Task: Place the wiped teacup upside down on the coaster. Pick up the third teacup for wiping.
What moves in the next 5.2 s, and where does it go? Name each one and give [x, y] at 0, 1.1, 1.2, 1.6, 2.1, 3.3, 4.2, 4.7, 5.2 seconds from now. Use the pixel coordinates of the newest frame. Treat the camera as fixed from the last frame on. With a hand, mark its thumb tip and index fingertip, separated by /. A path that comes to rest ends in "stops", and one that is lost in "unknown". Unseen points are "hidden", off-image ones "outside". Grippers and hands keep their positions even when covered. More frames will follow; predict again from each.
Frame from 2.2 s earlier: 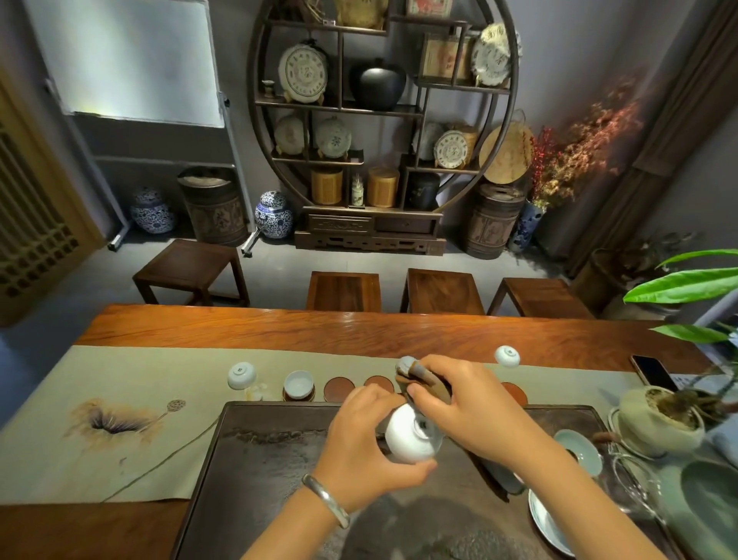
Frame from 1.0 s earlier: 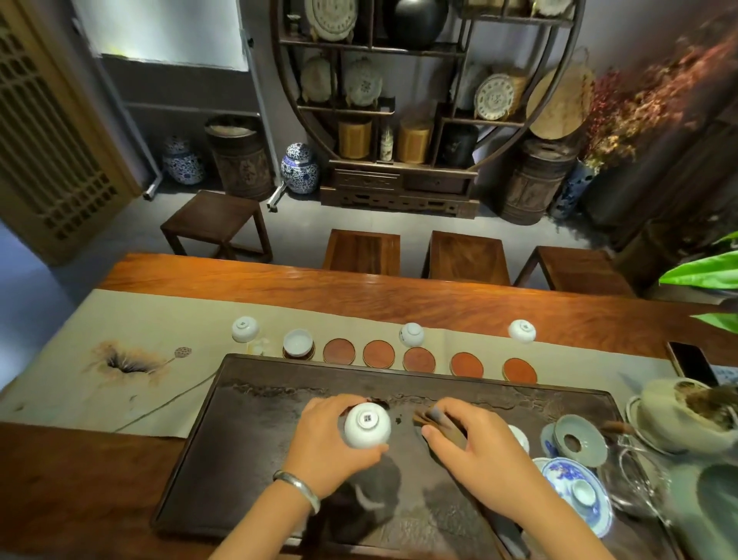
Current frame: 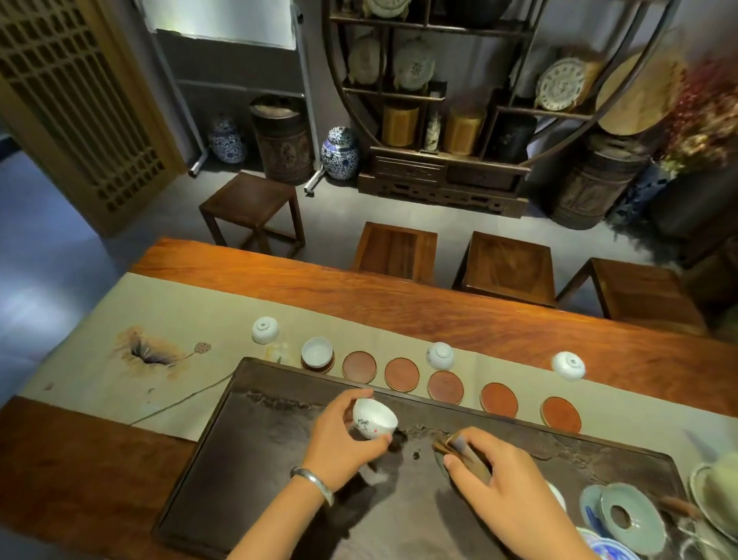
small white porcelain teacup: [374, 419] [364, 361] [364, 361] [357, 359] stops
small white porcelain teacup: [265, 330] [265, 330] [265, 330] [265, 330] [265, 330] [284, 332] [404, 397] [407, 403] [419, 423]
folded grey-brown tea cloth: [467, 457] [412, 417] [411, 416] [389, 396] [343, 373] [370, 361] [434, 385] [430, 387] [447, 408]
left hand: [387, 442]/[376, 397] [371, 378]/[363, 345] [375, 378]/[366, 340] [299, 328]/[291, 311] [274, 346]/[261, 321] [294, 354]/[286, 315] [417, 427]/[423, 390] [422, 429]/[419, 406] [435, 457]/[434, 420]
right hand: [446, 458]/[451, 462] [394, 416]/[398, 412] [394, 413]/[396, 409] [370, 396]/[378, 396] [327, 381]/[331, 375] [353, 361]/[356, 361] [413, 381]/[414, 366] [417, 383]/[422, 370] [433, 407]/[431, 401]

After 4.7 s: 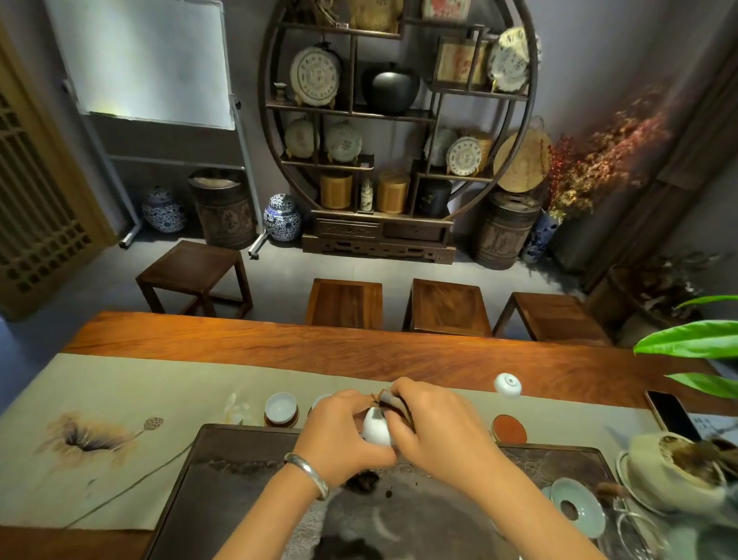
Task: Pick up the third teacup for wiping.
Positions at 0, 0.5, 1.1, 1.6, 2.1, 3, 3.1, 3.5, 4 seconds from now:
small white porcelain teacup: [378, 427] [390, 444] [385, 433] [387, 434] [389, 428] [392, 433] [394, 436] [399, 434] [379, 406]
folded grey-brown tea cloth: [395, 408] [412, 422] [406, 411] [408, 413] [454, 392] [444, 432] [448, 437] [434, 421] [434, 438]
left hand: [394, 449]/[389, 428] [408, 472]/[402, 438] [407, 458]/[403, 430] [409, 457]/[413, 423] [406, 459]/[400, 401] [408, 464]/[398, 397] [410, 467]/[398, 399] [414, 465]/[403, 393] [398, 434]/[390, 384]
right hand: [384, 405]/[387, 395] [401, 422]/[398, 419] [392, 413]/[389, 403] [397, 416]/[387, 405] [430, 388]/[433, 390] [411, 390]/[431, 415] [416, 394]/[437, 418] [408, 385]/[427, 411] [414, 419]/[419, 441]

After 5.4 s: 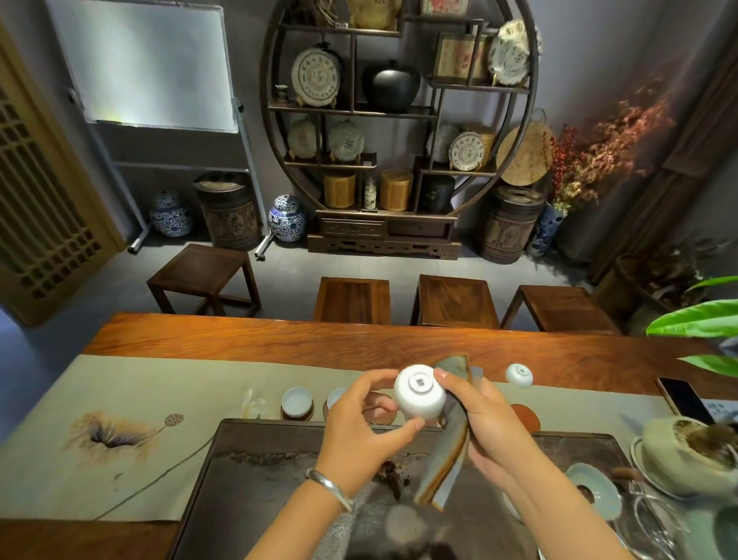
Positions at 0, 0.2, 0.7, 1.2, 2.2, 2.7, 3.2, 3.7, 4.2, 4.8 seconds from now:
small white porcelain teacup: [420, 393] [412, 391] [408, 401] [411, 420] [411, 426] [401, 413] [409, 419] [400, 420] [398, 414] [399, 446]
folded grey-brown tea cloth: [449, 433] [437, 436] [445, 452] [460, 451] [464, 457] [439, 464] [455, 455] [448, 468] [433, 459] [458, 468]
left hand: [424, 426]/[405, 374] [433, 420]/[402, 373] [424, 426]/[408, 375] [420, 445]/[409, 387] [417, 450]/[413, 387] [420, 442]/[399, 390] [419, 450]/[407, 388] [419, 450]/[405, 395] [424, 450]/[403, 385] [409, 475]/[419, 400]
right hand: [433, 371]/[425, 368] [430, 377]/[423, 370] [435, 392]/[438, 381] [428, 390]/[415, 381] [429, 394]/[414, 384] [430, 399]/[421, 391] [431, 390]/[419, 380] [426, 403]/[414, 389] [424, 395]/[413, 380] [417, 414]/[403, 409]

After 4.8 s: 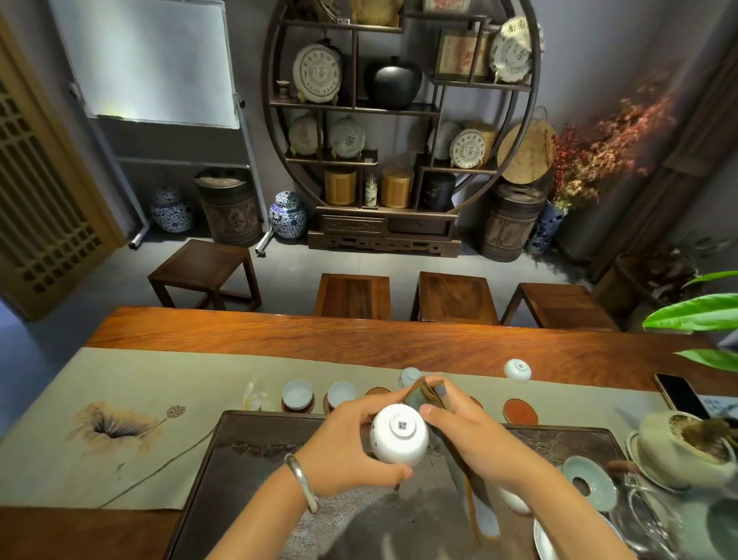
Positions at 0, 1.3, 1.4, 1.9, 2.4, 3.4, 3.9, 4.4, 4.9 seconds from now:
small white porcelain teacup: [399, 435] [377, 455] [371, 448] [371, 429] [380, 424] [379, 434] [391, 436] [394, 422] [380, 413]
folded grey-brown tea cloth: [457, 456] [412, 414] [421, 429] [409, 446] [427, 398] [403, 406] [434, 430] [443, 426] [440, 452]
left hand: [409, 463]/[419, 391] [402, 475]/[394, 417] [396, 471]/[385, 412] [403, 460]/[398, 406] [407, 454]/[394, 398] [405, 451]/[404, 414] [413, 468]/[400, 406] [416, 457]/[405, 402] [402, 446]/[386, 388]
right hand: [417, 404]/[403, 398] [393, 417]/[382, 393] [396, 413]/[393, 396] [391, 450]/[378, 434] [411, 393]/[405, 381] [389, 405]/[378, 392] [408, 394]/[403, 400] [425, 421]/[418, 407] [431, 452]/[424, 447]

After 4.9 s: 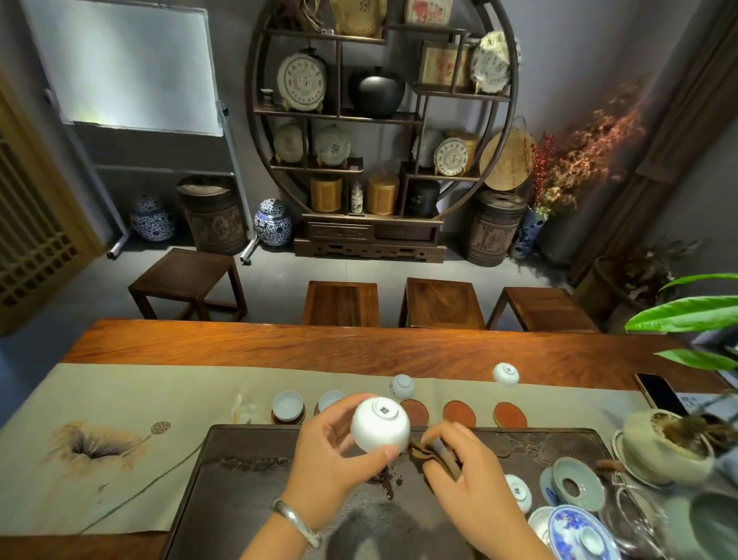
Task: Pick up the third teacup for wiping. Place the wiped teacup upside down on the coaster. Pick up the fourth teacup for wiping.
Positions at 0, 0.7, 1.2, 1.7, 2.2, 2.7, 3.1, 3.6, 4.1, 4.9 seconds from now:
small white porcelain teacup: [381, 425] [376, 454] [367, 455] [376, 415] [378, 405] stops
small white porcelain teacup: [515, 494] [515, 494] [515, 494] [515, 494] [515, 494] [515, 494] [515, 494] [515, 494] [515, 487] [513, 469]
folded grey-brown tea cloth: [436, 460] [420, 446] [449, 447] [469, 438] [480, 432] [476, 422] [489, 416] [590, 425] [641, 472] [606, 465]
left hand: [399, 455]/[381, 397] [392, 480]/[378, 428] [381, 484]/[363, 419] [394, 427]/[371, 387] [391, 409]/[369, 385] [388, 416]/[368, 390] [391, 405]/[366, 376] [495, 476]/[483, 435] [518, 514]/[502, 465] [522, 498]/[503, 451]
right hand: [426, 460]/[420, 455] [401, 447]/[395, 439] [433, 451]/[428, 445] [452, 445]/[449, 434] [466, 440]/[462, 422] [462, 429]/[460, 415] [476, 421]/[473, 412] [566, 427]/[569, 405] [614, 472]/[616, 457] [584, 470]/[586, 456]

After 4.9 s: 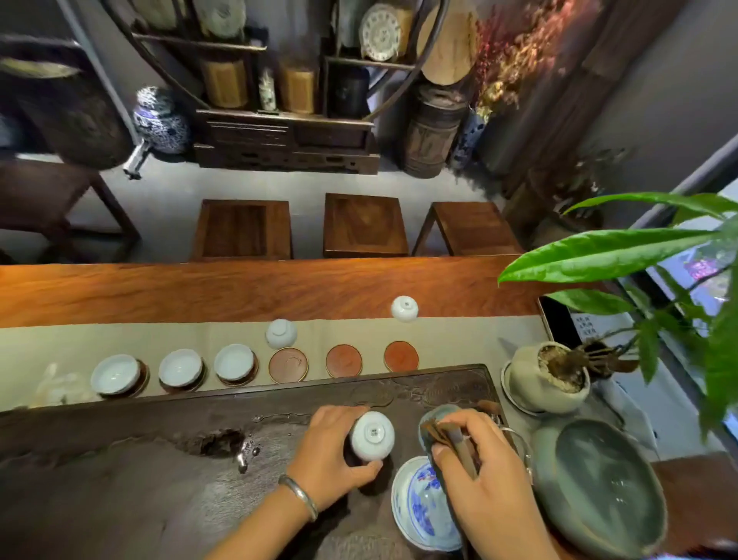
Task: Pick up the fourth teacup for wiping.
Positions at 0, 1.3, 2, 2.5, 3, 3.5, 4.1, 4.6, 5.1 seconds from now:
small white porcelain teacup: [372, 435] [54, 533] [47, 536] [69, 529] [79, 508] [96, 498] [121, 513] [111, 521] [101, 558]
folded grey-brown tea cloth: [458, 447] [102, 508] [114, 506] [123, 490] [134, 484] [147, 465] [173, 492] [157, 493] [158, 495]
left hand: [381, 464]/[371, 410] [110, 553]/[109, 482] outside/[108, 478] [132, 554]/[125, 458] [142, 527]/[149, 434] [158, 519]/[160, 444] [170, 542]/[178, 460] [166, 540]/[178, 458] outside/[164, 491]
right hand: [435, 450]/[434, 440] [79, 513]/[71, 490] [88, 503]/[68, 505] [94, 492]/[89, 511] [100, 486]/[86, 495] [124, 463]/[112, 467] [151, 478]/[142, 502] [141, 475]/[119, 521] [135, 474]/[118, 492]

